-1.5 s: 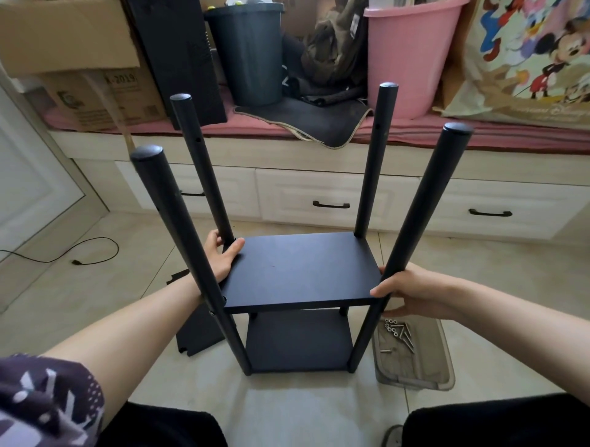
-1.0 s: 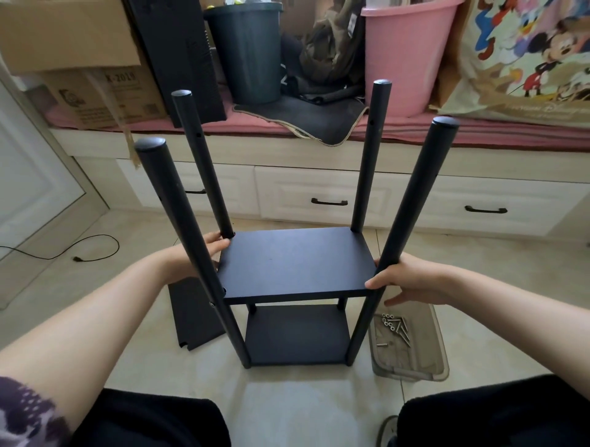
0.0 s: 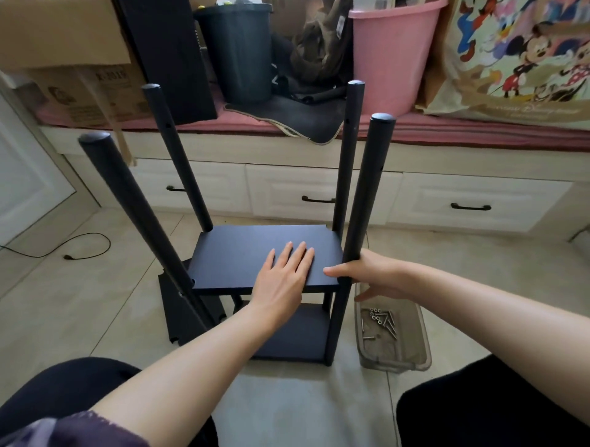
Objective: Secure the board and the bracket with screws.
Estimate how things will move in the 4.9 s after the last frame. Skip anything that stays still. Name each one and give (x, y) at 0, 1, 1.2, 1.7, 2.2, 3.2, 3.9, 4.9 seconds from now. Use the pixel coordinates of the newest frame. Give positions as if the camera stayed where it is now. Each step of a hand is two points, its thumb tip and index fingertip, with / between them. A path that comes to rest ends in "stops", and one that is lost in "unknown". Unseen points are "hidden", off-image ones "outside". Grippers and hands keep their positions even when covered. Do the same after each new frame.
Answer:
black four-post shelf rack: (265, 258) (272, 258) (273, 258) (276, 260) (274, 258) (276, 255) (276, 257) (285, 257)
left hand: (292, 280)/(308, 243) (291, 270)/(314, 257) (291, 271)/(317, 259) (358, 311)/(348, 262) (348, 308)/(346, 261) (349, 300)/(346, 266) (342, 306)/(340, 265) (344, 303)/(339, 269)
right hand: (322, 271)/(325, 260) (366, 283)/(355, 274) (357, 260)/(358, 272) (340, 279)/(338, 281) (342, 272)/(339, 271) (349, 274)/(344, 269) (361, 276)/(351, 280) (369, 328)/(370, 321)

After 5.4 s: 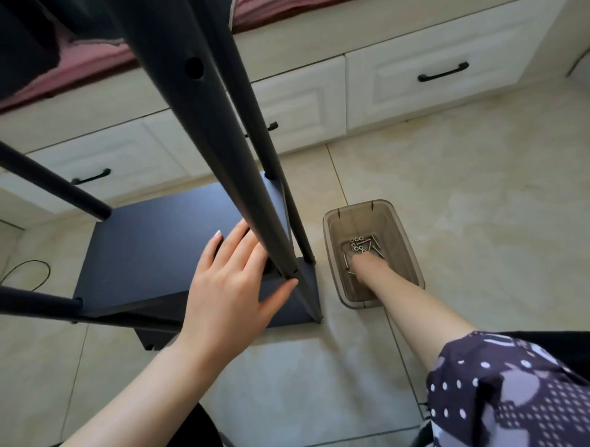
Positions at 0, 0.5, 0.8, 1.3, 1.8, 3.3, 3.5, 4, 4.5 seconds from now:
black four-post shelf rack: (181, 246) (160, 256) (152, 265) (166, 251) stops
long silver screw: hidden (342, 260) (322, 294) (307, 285) (306, 278) (297, 274) (299, 273) (299, 273) (293, 275)
left hand: (287, 277)/(272, 234) (283, 276)/(273, 233) (254, 286)/(253, 297) (263, 265)/(272, 264) (276, 265)/(289, 259) stops
right hand: (364, 269)/(357, 263) (356, 268)/(360, 268) (328, 306)/(336, 310) (319, 296)/(324, 297) (316, 284)/(318, 289) (294, 275)/(302, 270) (299, 274)/(308, 280) (299, 275)/(307, 278) (293, 275)/(299, 281)

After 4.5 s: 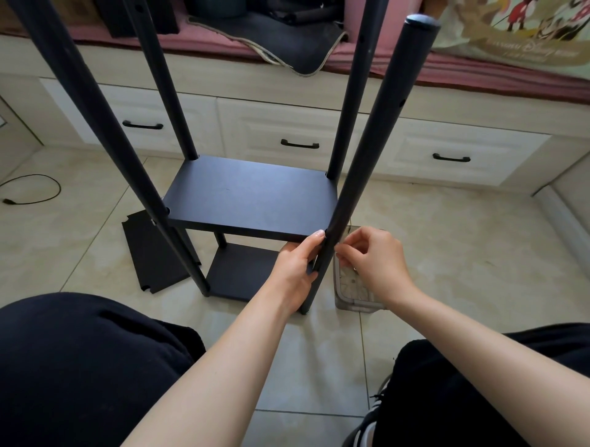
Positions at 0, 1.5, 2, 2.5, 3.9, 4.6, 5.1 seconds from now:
black four-post shelf rack: (253, 195) (254, 196) (254, 196) (253, 196) (252, 195) (252, 195) (268, 195)
left hand: (322, 233)/(328, 236) (325, 232)/(332, 236) (325, 231)/(329, 236) (325, 231)/(330, 237) (337, 243)/(331, 214) (330, 244)/(315, 223) (329, 241)/(318, 219)
right hand: (337, 244)/(342, 248) (337, 247)/(340, 244) (340, 245)/(342, 253) (339, 243)/(339, 251) (326, 216)/(321, 232) (369, 270)/(363, 272) (349, 264)/(350, 267)

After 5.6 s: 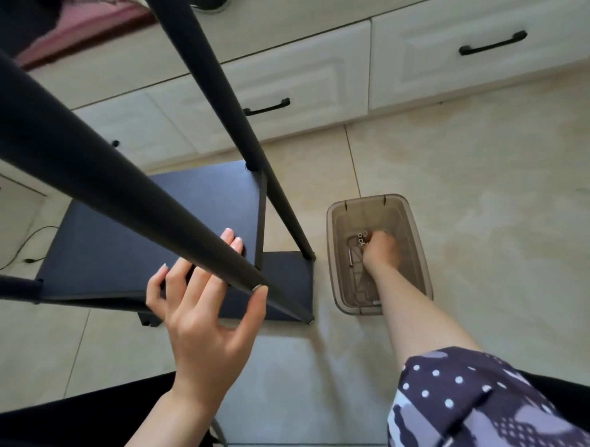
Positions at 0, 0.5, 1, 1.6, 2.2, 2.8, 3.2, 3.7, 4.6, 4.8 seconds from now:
black four-post shelf rack: (157, 235) (154, 236) (142, 243) (107, 248) outside outside outside (25, 354) (40, 368) (37, 374)
small silver nut: hidden hidden (351, 243) (285, 264) (187, 256) (141, 246) (134, 235) (141, 247) (147, 277) (147, 282)
left hand: (256, 278)/(239, 245) (256, 279)/(241, 246) (256, 277)/(244, 250) (243, 262)/(232, 245) (19, 242)/(9, 193) outside outside (2, 375)/(17, 345) (37, 394)/(50, 389) (37, 395)/(45, 432)
right hand: (378, 241)/(370, 244) (375, 246)/(370, 246) (351, 246)/(351, 242) (287, 262)/(285, 266) (183, 252)/(187, 258) (136, 245)/(145, 250) (131, 236)/(139, 235) (138, 246)/(145, 245) (143, 280)/(154, 274) (144, 284)/(154, 279)

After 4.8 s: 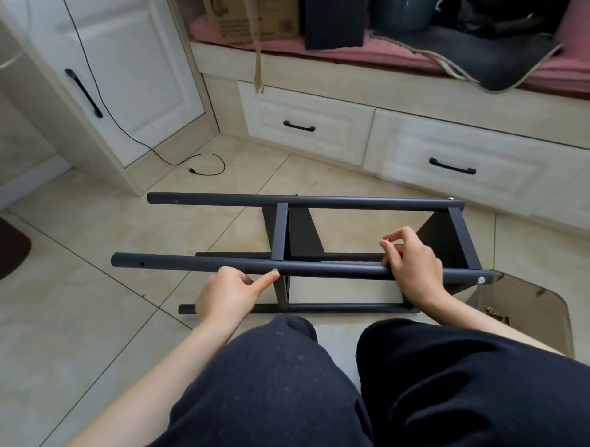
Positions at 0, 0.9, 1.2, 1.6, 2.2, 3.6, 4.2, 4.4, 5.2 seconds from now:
black four-post shelf rack: (280, 255) (281, 243) (279, 240) (278, 246) (276, 254) stops
small silver nut: (383, 241) (307, 193) (298, 196) (300, 201) (298, 227) (280, 281) stops
left hand: (277, 268)/(259, 296) (274, 278)/(287, 234) (274, 284)/(280, 239) (275, 294)/(284, 243) (279, 301)/(292, 249) stops
right hand: (383, 241)/(387, 242) (308, 191)/(313, 191) (298, 192)/(308, 194) (299, 197)/(307, 197) (299, 228)/(303, 225) (277, 283)/(276, 286) stops

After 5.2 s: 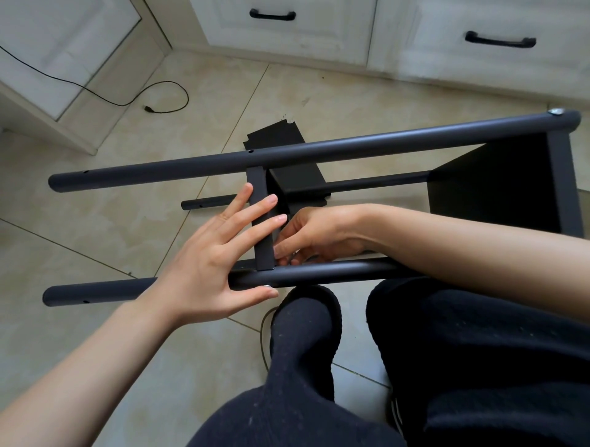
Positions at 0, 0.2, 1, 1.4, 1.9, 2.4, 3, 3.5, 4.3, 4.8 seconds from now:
left hand: (279, 283)/(279, 213) (279, 283)/(279, 213) (280, 283)/(279, 212) (281, 285)/(281, 225) (281, 286)/(279, 232) stops

